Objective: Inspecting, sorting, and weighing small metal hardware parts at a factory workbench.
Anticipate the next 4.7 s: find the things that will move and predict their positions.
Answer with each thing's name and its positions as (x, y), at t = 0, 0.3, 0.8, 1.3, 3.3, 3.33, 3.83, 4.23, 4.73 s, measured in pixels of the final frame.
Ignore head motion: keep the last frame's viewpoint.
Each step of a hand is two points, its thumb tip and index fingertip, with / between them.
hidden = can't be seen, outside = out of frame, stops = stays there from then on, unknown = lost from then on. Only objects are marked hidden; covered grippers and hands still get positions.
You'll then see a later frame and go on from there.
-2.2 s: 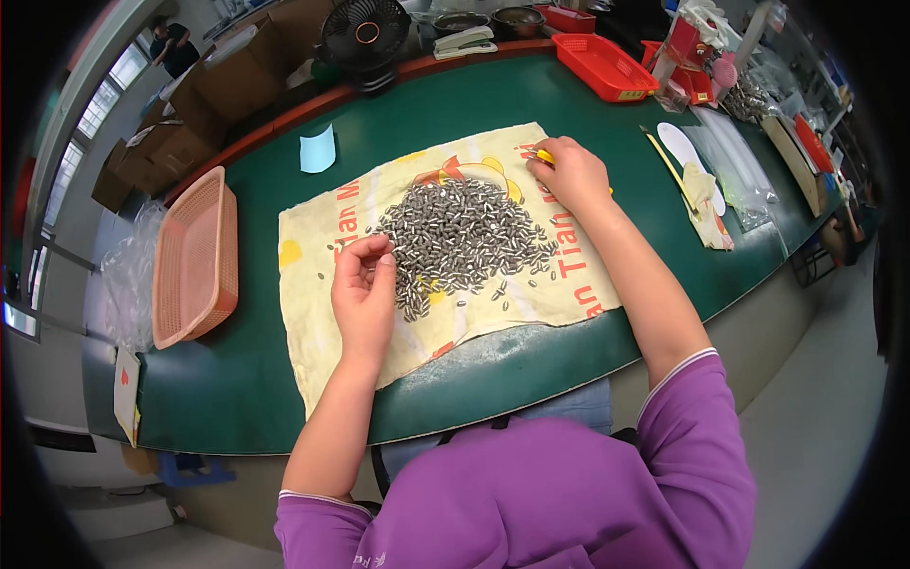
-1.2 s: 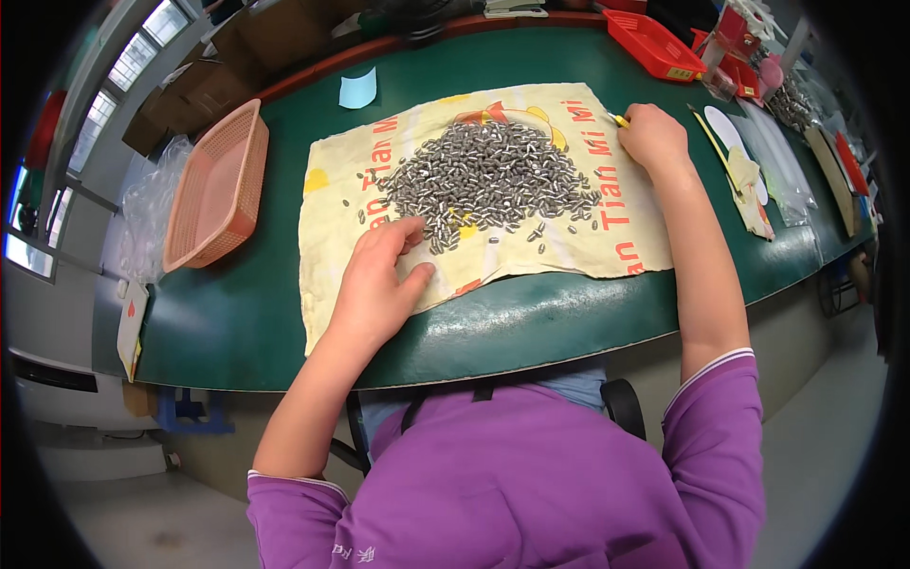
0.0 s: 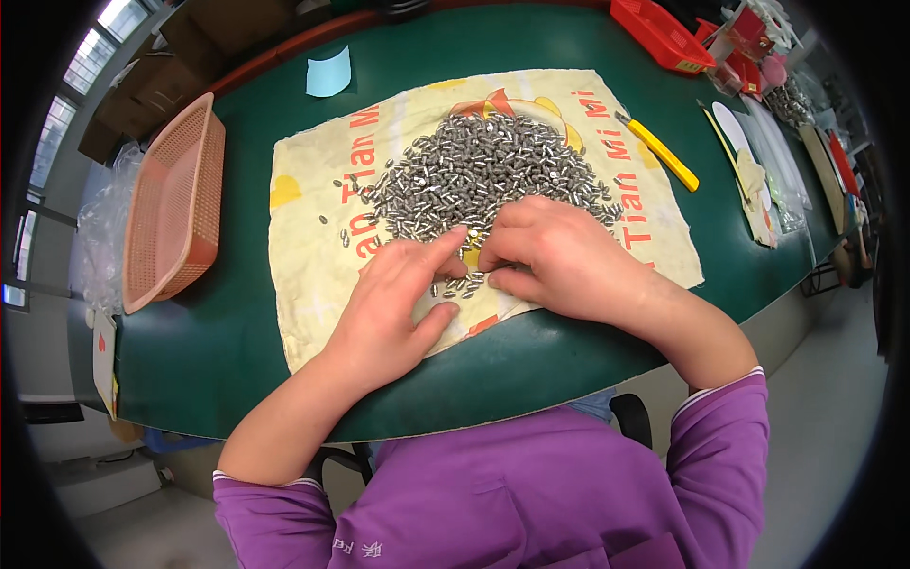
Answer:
small bunch of oval metal parts: (459, 286) (459, 289) (464, 295) (467, 297) (465, 309) stops
left hand: (446, 302)/(466, 226) (444, 310)/(466, 233) (440, 300)/(465, 231) (439, 301)/(466, 237) (439, 321)/(460, 249) (440, 321)/(461, 249) (426, 324)/(453, 247) (433, 317)/(445, 243) (436, 318)/(450, 244)
right hand: (503, 277)/(498, 265) (502, 282)/(497, 270) (499, 290)/(496, 280) (498, 297)/(492, 283) (497, 302)/(497, 293) (497, 302)/(496, 293) (501, 304)/(496, 294) (498, 309)/(494, 296) (493, 313)/(484, 301)

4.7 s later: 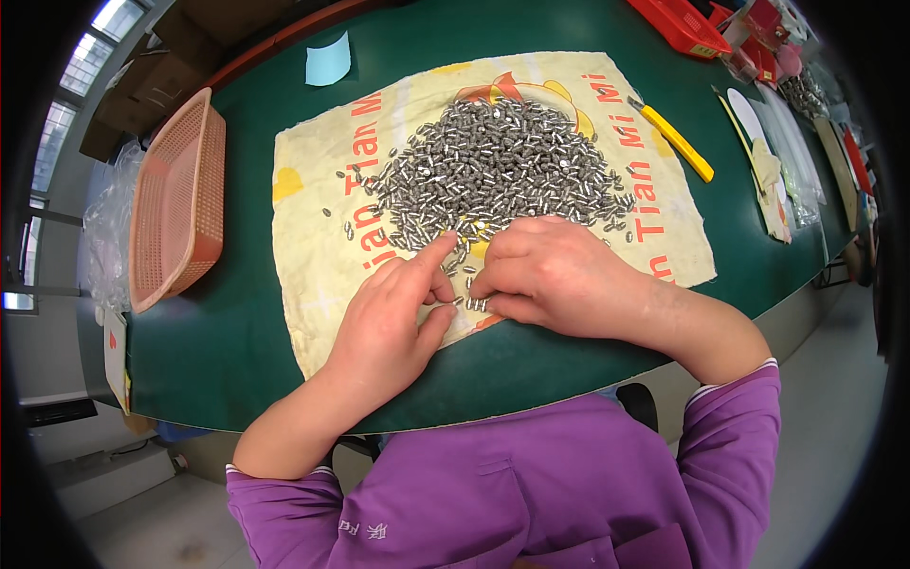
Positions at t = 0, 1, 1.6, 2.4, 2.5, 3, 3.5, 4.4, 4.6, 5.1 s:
small bunch of oval metal parts: (475, 303) (469, 306) (468, 306) (456, 306) (463, 306) (463, 306) (476, 306) (462, 304) (466, 305) (462, 312)
left hand: (444, 309)/(456, 236) (447, 321)/(456, 237) (435, 323)/(434, 295) (428, 320)/(420, 309) (430, 319)/(422, 308) (441, 321)/(438, 310) (448, 322)/(447, 310) (435, 318)/(433, 300) (444, 316)/(448, 285) (453, 318)/(456, 255)
right hand: (500, 306)/(491, 294) (495, 303)/(487, 292) (508, 309)/(496, 299) (504, 319)/(477, 308) (513, 308)/(491, 297) (531, 283)/(534, 276) (534, 307)/(531, 299) (505, 321)/(490, 307) (499, 313)/(492, 296) (482, 320)/(488, 303)

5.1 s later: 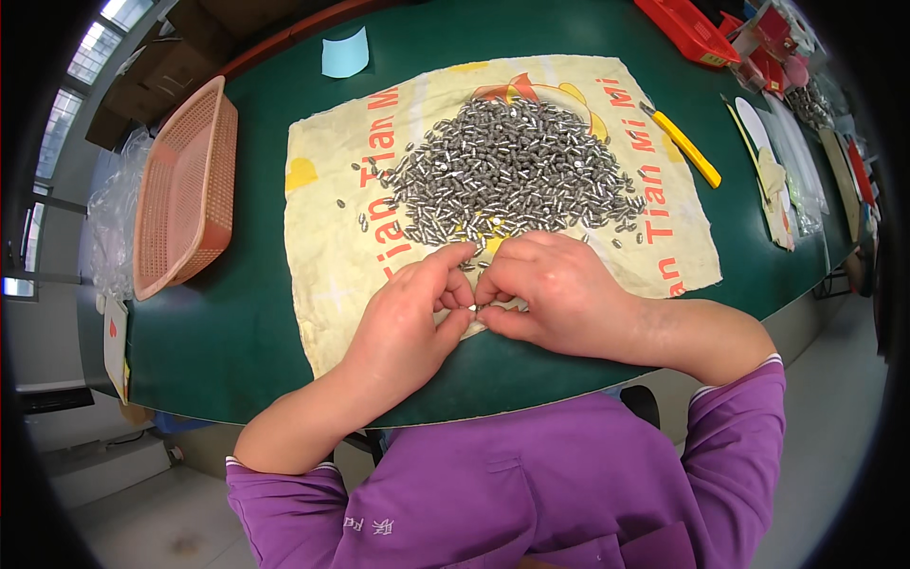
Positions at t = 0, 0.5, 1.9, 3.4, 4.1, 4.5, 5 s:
pink plastic basket: (185, 188) (185, 188) (185, 188) (185, 188) (203, 218) stops
small bunch of oval metal parts: (473, 307) (477, 311) hidden hidden (212, 210) stops
small bunch of oval metal parts: hidden hidden hidden hidden (469, 262) (462, 268) (461, 283)
left hand: (465, 313)/(470, 250) (466, 321)/(474, 250) (464, 330)/(480, 311) (179, 181)/(176, 175) (240, 307)/(224, 275) (456, 282)/(451, 211) (451, 303)/(456, 276)
right hand: (494, 316)/(501, 299) (491, 328)/(500, 302) (520, 218)/(523, 214) (512, 219)/(516, 211) (520, 240)/(516, 227) (490, 276)/(484, 251) (500, 292)/(490, 272)

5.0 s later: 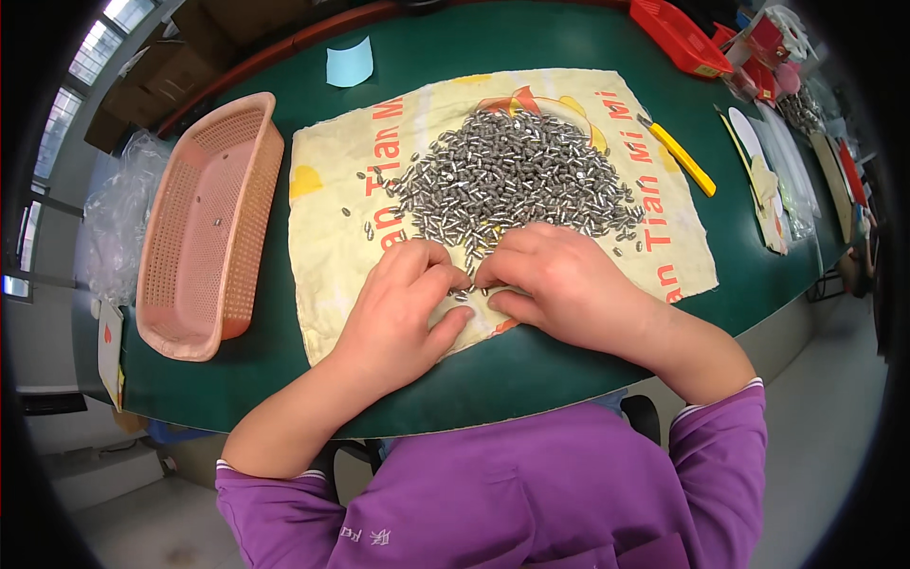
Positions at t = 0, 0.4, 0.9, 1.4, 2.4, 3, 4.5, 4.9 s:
left hand: (456, 312)/(461, 285) (459, 314)/(467, 285) (449, 308)/(464, 296) (446, 304)/(459, 292) (455, 307)/(455, 290) (450, 313)/(449, 294) (436, 307)/(436, 289) (443, 314)/(438, 291)
right hand: (504, 301)/(495, 281) (507, 286)/(504, 272) (513, 289)/(514, 282) (511, 292)/(514, 283) (502, 304)/(491, 291) stops

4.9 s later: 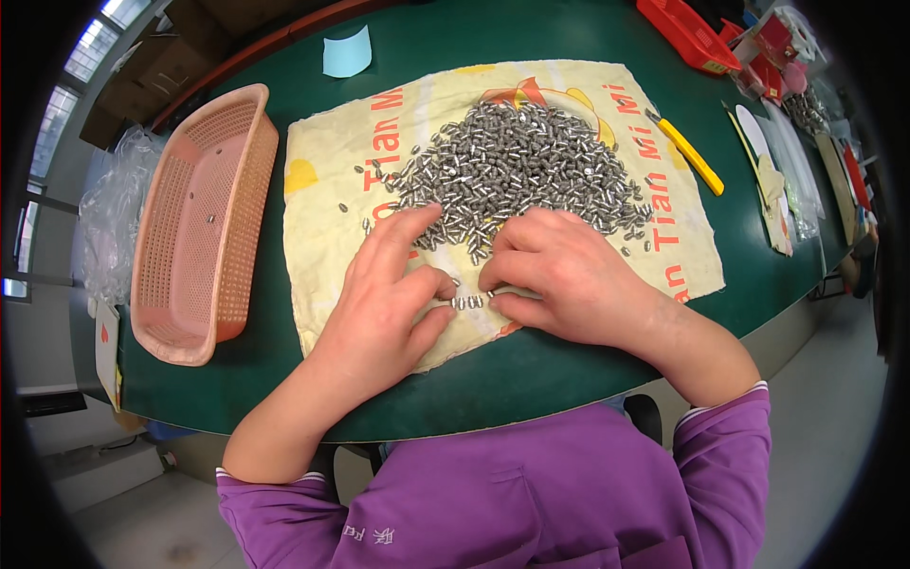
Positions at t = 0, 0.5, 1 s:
left hand: (444, 314)/(439, 291) (443, 320)/(437, 295) (435, 319)/(425, 304)

